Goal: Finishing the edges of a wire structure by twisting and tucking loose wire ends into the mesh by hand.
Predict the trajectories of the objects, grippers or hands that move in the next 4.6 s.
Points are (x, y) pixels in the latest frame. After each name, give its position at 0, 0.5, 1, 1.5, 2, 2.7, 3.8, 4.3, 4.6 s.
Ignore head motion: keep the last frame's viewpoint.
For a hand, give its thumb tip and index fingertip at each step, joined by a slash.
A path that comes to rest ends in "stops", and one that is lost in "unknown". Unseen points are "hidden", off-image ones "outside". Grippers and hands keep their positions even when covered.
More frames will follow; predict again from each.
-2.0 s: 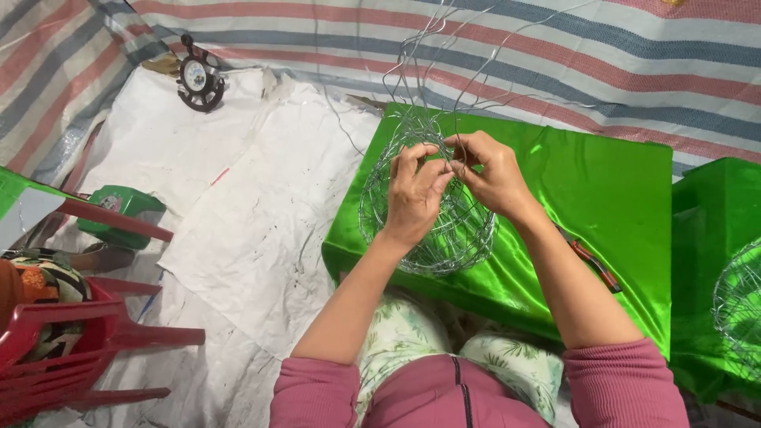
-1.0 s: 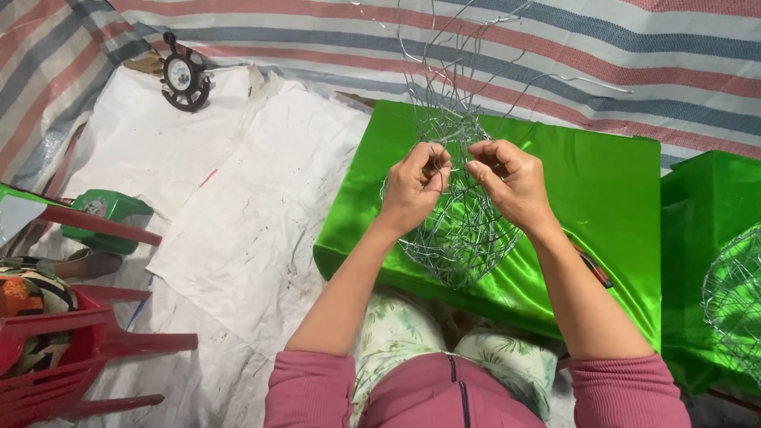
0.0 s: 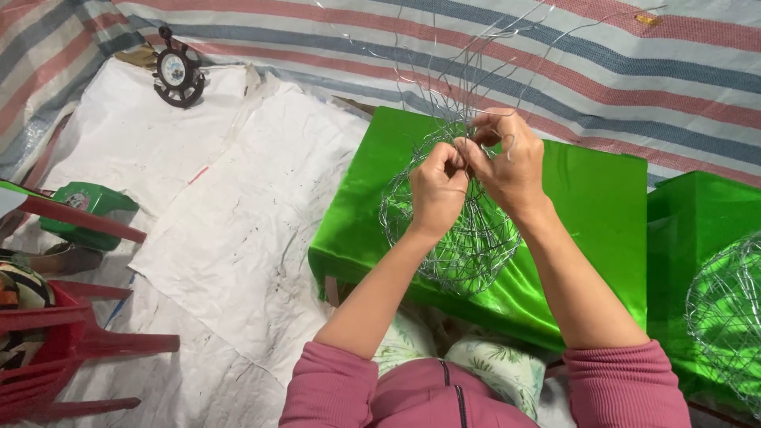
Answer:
left hand: (462, 164)/(460, 170) (454, 164)/(449, 167) (475, 179)/(469, 171) (482, 192)/(480, 181) (474, 171)/(469, 177) (483, 165)/(471, 171) (485, 197)/(481, 171) (495, 197)/(479, 173) (486, 193)/(480, 179)
right hand: (460, 137)/(474, 124) (491, 126)/(493, 121) (483, 132)/(476, 127) (462, 168)/(466, 158) (487, 141)/(485, 133) (518, 188)/(512, 199) (528, 154)/(519, 157) (491, 160)/(480, 166) (465, 168)/(447, 178)

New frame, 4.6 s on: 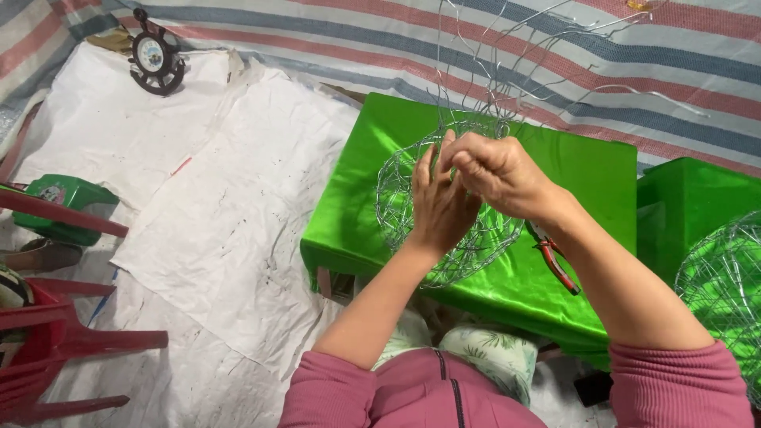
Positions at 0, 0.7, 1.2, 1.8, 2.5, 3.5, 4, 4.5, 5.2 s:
silver wire mesh vase with loose ends: (451, 202) (451, 202) (451, 201) (443, 204) (453, 202) (460, 186) (477, 199) (474, 211) (468, 206)
left hand: (479, 181)/(473, 167) (476, 178)/(469, 155) (454, 178)/(452, 175) (454, 186)/(446, 191) (441, 170)/(435, 183) (393, 153)/(388, 167) (413, 172)/(409, 183) (421, 167)/(430, 163) (439, 160)/(431, 168)
right hand: (458, 155)/(440, 166) (457, 169)/(448, 105) (463, 182)/(473, 153) (458, 181)/(463, 177) (463, 188)/(455, 176) (499, 198)/(495, 192) (495, 118)/(493, 127) (500, 144)/(513, 150) (536, 128)/(534, 138)

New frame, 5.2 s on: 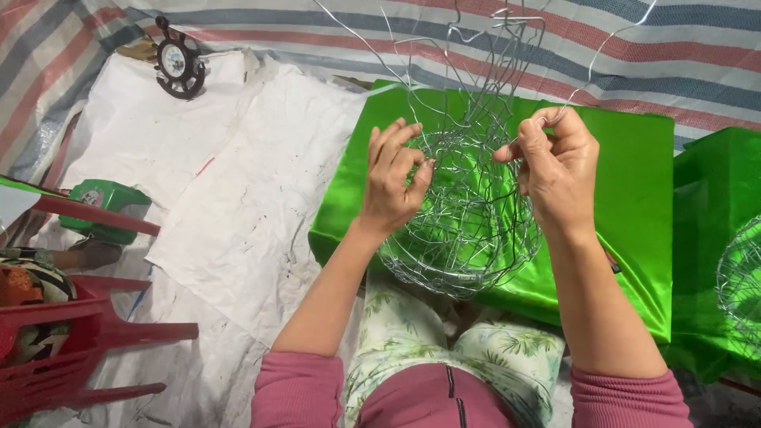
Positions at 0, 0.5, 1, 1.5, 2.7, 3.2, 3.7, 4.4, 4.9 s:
silver wire mesh vase with loose ends: (460, 207) (450, 214) (448, 217) (443, 215) (447, 188) (459, 194) (452, 200) stops
left hand: (428, 159)/(421, 167) (447, 167)/(455, 171) (454, 157)/(447, 159) (419, 156)/(427, 157) (420, 158)/(419, 146) (427, 149)/(437, 147) (403, 160)/(413, 151) (411, 163)/(424, 161) (430, 187)/(433, 174)
right hand: (530, 118)/(530, 129) (509, 131)/(509, 142) (495, 134)/(493, 137) (509, 141)/(510, 132) (517, 93)/(519, 72) (549, 162)/(544, 165) (487, 151)/(483, 124) (523, 154)/(503, 170) (490, 161)/(487, 162)

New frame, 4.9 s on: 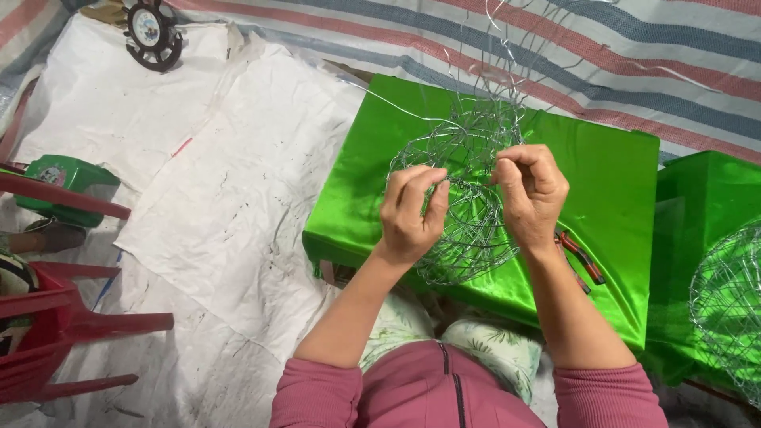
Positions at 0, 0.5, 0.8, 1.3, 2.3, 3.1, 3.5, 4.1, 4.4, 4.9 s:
left hand: (441, 182)/(446, 169) (465, 175)/(467, 168) (475, 155)/(481, 142) (462, 166)/(454, 147) (470, 194)/(496, 173) (499, 178)/(491, 151) (497, 174)/(490, 146) (502, 167)/(492, 144) (500, 172)/(484, 144) (494, 162)/(483, 146)
right hand: (501, 159)/(497, 160) (504, 169)/(500, 162) (484, 176)/(484, 160) (464, 178)/(467, 163) (474, 183)/(474, 180) (545, 178)/(513, 181) (461, 246)/(458, 234) (535, 185)/(538, 190) (515, 188)/(504, 199) (496, 204)/(476, 183)

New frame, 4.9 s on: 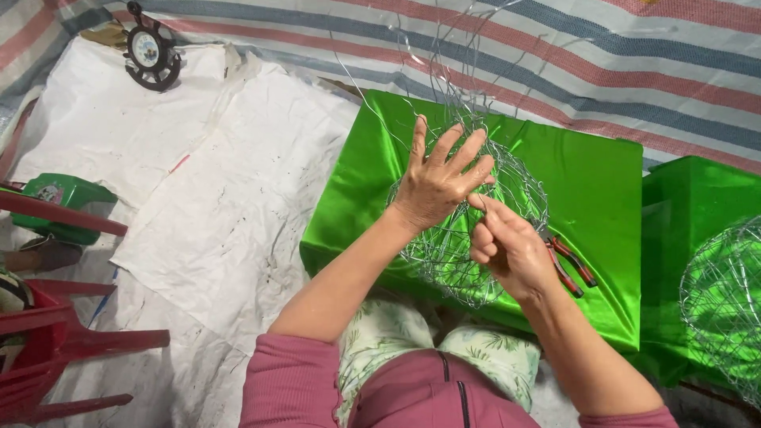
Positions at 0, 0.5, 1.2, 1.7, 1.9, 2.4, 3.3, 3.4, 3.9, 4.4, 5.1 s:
left hand: (490, 174)/(478, 158) (492, 167)/(486, 158) (498, 176)/(493, 165) (505, 192)/(498, 159) (497, 210)/(484, 198) (495, 205)/(480, 190) (501, 214)/(491, 196) (496, 217)/(491, 199) (504, 216)/(489, 199) (459, 163)/(460, 170) (470, 178)/(470, 183)
right hand: (492, 214)/(472, 194) (501, 206)/(480, 207) (485, 205)/(484, 195) (504, 182)/(499, 189) (499, 183)/(494, 184) (478, 195)/(471, 179) (473, 148)/(470, 91) (484, 109)/(476, 68) (517, 170)/(506, 162) (489, 189)/(488, 172) (491, 195)/(490, 190)

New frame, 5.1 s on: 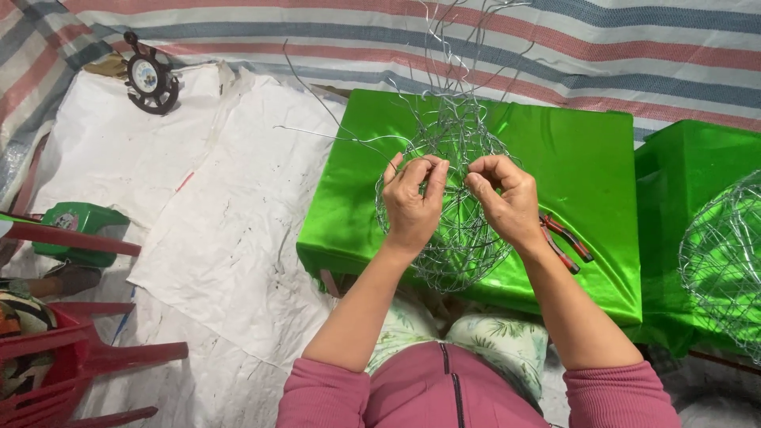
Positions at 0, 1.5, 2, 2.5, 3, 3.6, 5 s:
left hand: (442, 160)/(443, 166) (415, 152)/(417, 140) (423, 142)/(429, 145) (441, 165)/(427, 134) (478, 180)/(453, 161) (464, 177)/(457, 160) (452, 179)/(446, 178)
right hand: (469, 175)/(468, 171) (440, 165)/(431, 163) (439, 168)/(424, 177) (447, 152)/(457, 115) (446, 151)/(461, 171) (453, 135)/(438, 134) (476, 130)/(468, 110)

